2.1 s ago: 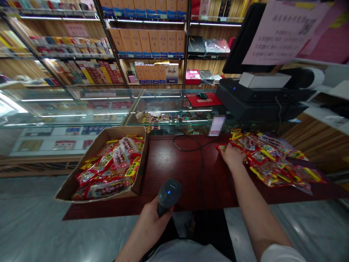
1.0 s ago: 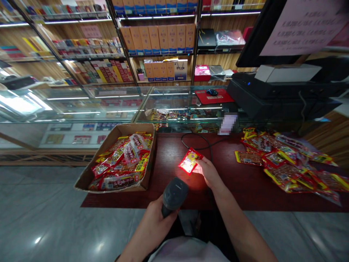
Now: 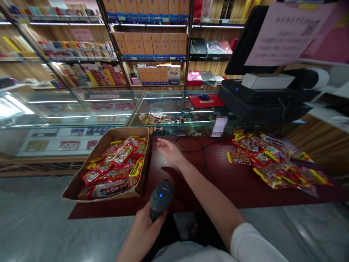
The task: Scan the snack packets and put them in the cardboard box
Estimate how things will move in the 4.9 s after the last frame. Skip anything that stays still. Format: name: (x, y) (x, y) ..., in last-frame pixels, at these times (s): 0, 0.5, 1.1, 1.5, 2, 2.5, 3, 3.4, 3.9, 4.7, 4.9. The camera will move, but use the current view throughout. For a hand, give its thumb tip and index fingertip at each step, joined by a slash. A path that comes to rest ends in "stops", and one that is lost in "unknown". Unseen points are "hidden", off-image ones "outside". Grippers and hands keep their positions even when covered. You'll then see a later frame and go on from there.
black handheld barcode scanner: (161, 198) (170, 194) (175, 195) (174, 195) (174, 198) (174, 208) (175, 206) (172, 205) (166, 200) (169, 191) (169, 197)
yellow-ended snack stick packet: hidden hidden (232, 188) (230, 195) (231, 196) (235, 200) (243, 206) (242, 206) (188, 169) stops
yellow-ended snack stick packet: (239, 158) (239, 158) (225, 153) (220, 159) stops
small red snack packet: hidden hidden (226, 171) (223, 178) stops
left hand: (165, 210)/(164, 213) (175, 206)/(172, 209) (178, 208)/(176, 209) (176, 207)/(175, 208) (176, 211)/(175, 211) (176, 222)/(177, 222) (176, 220)/(177, 220) (174, 220)/(175, 219) (170, 213)/(169, 208) (175, 202)/(172, 204) (174, 209)/(170, 212)
right hand: (159, 148)/(158, 141) (259, 147)/(266, 145) (229, 160)/(235, 155) (237, 167)/(237, 160) (228, 199)/(241, 181) (234, 203)/(237, 185) (244, 212)/(232, 194) (245, 209)/(249, 209) (190, 169)/(189, 163) (190, 167)/(185, 166) (190, 166)/(185, 166)

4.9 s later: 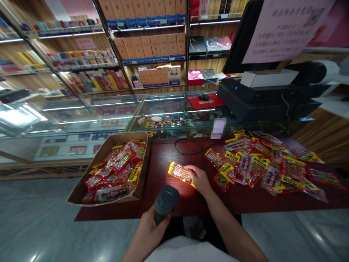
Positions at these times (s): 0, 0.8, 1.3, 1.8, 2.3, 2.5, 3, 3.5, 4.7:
black handheld barcode scanner: (166, 202) (162, 198) (169, 190) (167, 196) (167, 198) (166, 199) (157, 198) (165, 192) (167, 192)
yellow-ended snack stick packet: (182, 174) (118, 164) (118, 164) (118, 164) (118, 164) (118, 164) (118, 164) hidden hidden
yellow-ended snack stick packet: (218, 162) (218, 162) (214, 158) (198, 171) (188, 174) (189, 173) (142, 157) (117, 163) (117, 163)
yellow-ended snack stick packet: hidden hidden hidden (227, 168) (227, 168) (227, 168) (227, 168) (226, 167) (197, 162)
left hand: (170, 214)/(167, 216) (167, 209)/(164, 212) (173, 200)/(170, 202) (169, 210)/(170, 208) (169, 212)/(170, 212) (169, 214)/(168, 214) (163, 209)/(159, 212) (170, 202)/(166, 206) (173, 203)/(170, 207)
right hand: (188, 170)/(184, 169) (148, 151)/(145, 146) (215, 163)/(218, 155) (202, 168)/(198, 158) (191, 171)/(184, 164) (191, 170)/(185, 163) (145, 156)/(143, 148) (221, 161)/(225, 154) (199, 164)/(200, 165)

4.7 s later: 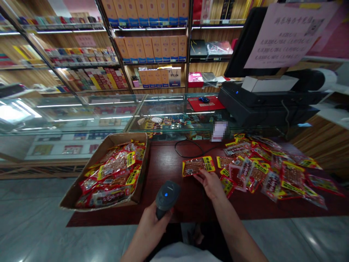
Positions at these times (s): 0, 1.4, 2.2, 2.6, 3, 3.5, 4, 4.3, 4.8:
black handheld barcode scanner: (167, 197) (155, 199) (172, 194) (168, 196) (171, 201) (173, 204) (167, 204) (156, 204) (170, 197)
yellow-ended snack stick packet: (198, 166) (136, 141) (121, 145) stops
small red snack packet: (227, 186) (227, 186) (220, 188) (223, 180) (198, 170) (195, 168) (178, 162) (132, 153) (132, 153)
small red snack packet: (237, 177) (237, 177) (237, 177) (237, 177) (237, 177) (237, 177) (237, 177) (237, 177) (228, 176)
left hand: (174, 209)/(170, 213) (166, 208)/(160, 217) (179, 206)/(174, 211) (174, 208)/(170, 214) (174, 215)/(174, 215) (174, 219)/(177, 218) (170, 218)/(169, 221) (163, 217)/(159, 223) (173, 209)/(171, 214)
right hand: (199, 168)/(201, 169) (150, 146)/(151, 143) (227, 191)/(220, 173) (226, 184)/(223, 170) (204, 170)/(206, 158) (199, 164)/(199, 156) (181, 157)/(183, 150) (146, 148)/(147, 140) (230, 177)/(231, 167)

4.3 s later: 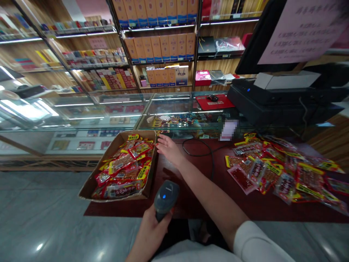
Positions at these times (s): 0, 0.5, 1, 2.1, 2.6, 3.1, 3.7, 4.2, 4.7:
black handheld barcode scanner: (166, 198) (178, 192) (175, 194) (180, 196) (177, 194) (161, 192) (171, 189) (173, 192) (179, 198)
small red snack packet: (242, 179) (238, 175) (232, 182) (207, 175) (198, 175) (172, 165) (141, 154) stops
yellow-ended snack stick packet: hidden hidden hidden (241, 171) (241, 171) (241, 171) (239, 171) (234, 170) (205, 165)
left hand: (172, 211)/(168, 216) (182, 205)/(179, 209) (179, 207)/(177, 211) (182, 210)/(183, 210) (184, 208)/(179, 214) (172, 200)/(166, 210) (179, 199)/(174, 207) (182, 202)/(176, 210) (182, 210)/(180, 214)
right hand: (156, 145)/(157, 137) (239, 177)/(240, 167) (232, 174)/(230, 171) (208, 170)/(206, 165) (199, 176)/(199, 170) unknown

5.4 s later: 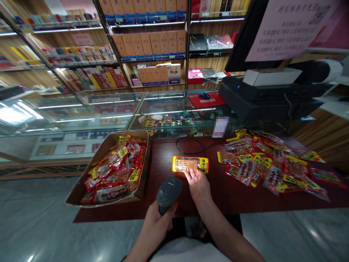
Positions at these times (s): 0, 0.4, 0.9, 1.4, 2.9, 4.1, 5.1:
black handheld barcode scanner: (169, 193) (163, 193) (152, 195) (167, 191) (164, 195) (171, 194) (172, 197)
yellow-ended snack stick packet: (190, 164) (185, 162) (120, 148) (120, 148) (120, 148) hidden hidden
yellow-ended snack stick packet: (228, 158) (228, 158) (228, 158) (229, 158) (184, 163) (117, 164) (117, 164)
clear snack packet with dark red label: (246, 170) (246, 170) (246, 170) (246, 170) (246, 170) (231, 160) (196, 172)
left hand: (177, 202)/(172, 212) (172, 200)/(167, 212) (165, 201)/(161, 212) (178, 202)/(172, 210) (169, 206)/(167, 211) (178, 205)/(173, 210) (176, 210)/(174, 213)
right hand: (196, 169)/(196, 168) (190, 165)/(192, 165) (161, 152)/(160, 149) (228, 161)/(222, 152) (179, 152)/(177, 154) (230, 166)/(229, 159) (198, 174)/(196, 168)

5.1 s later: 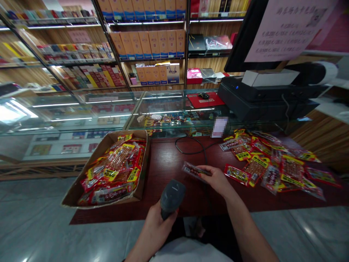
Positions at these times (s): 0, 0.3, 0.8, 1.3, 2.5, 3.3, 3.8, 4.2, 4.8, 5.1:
black handheld barcode scanner: (172, 197) (165, 197) (168, 194) (172, 195) (180, 205) (172, 196) (178, 197) (178, 200) (176, 200) (172, 195)
clear snack packet with dark red label: (196, 172) (163, 155) (129, 154) stops
red snack packet with clear window: (237, 175) (237, 175) (232, 171) (229, 168) (200, 168) (126, 173) stops
yellow-ended snack stick packet: (256, 169) (256, 169) (256, 169) (256, 169) (256, 169) (256, 169) (225, 173) (222, 176) (225, 167) (209, 162)
left hand: (176, 210)/(174, 214) (171, 208)/(168, 213) (176, 204)/(171, 209) (179, 206)/(174, 211) (178, 222)/(184, 218) (176, 207)/(175, 209) (181, 210)/(181, 210) (181, 213)/(180, 213) (180, 214)/(179, 215) (180, 208)/(174, 214)
right hand: (198, 174)/(195, 168) (166, 157)/(165, 151) (217, 164)/(214, 157) (232, 170)/(229, 164) (199, 163)/(197, 148) (223, 157)/(225, 151) (224, 175)/(224, 169) (219, 178)/(223, 158) (227, 162)/(227, 160) (215, 166)/(214, 162)

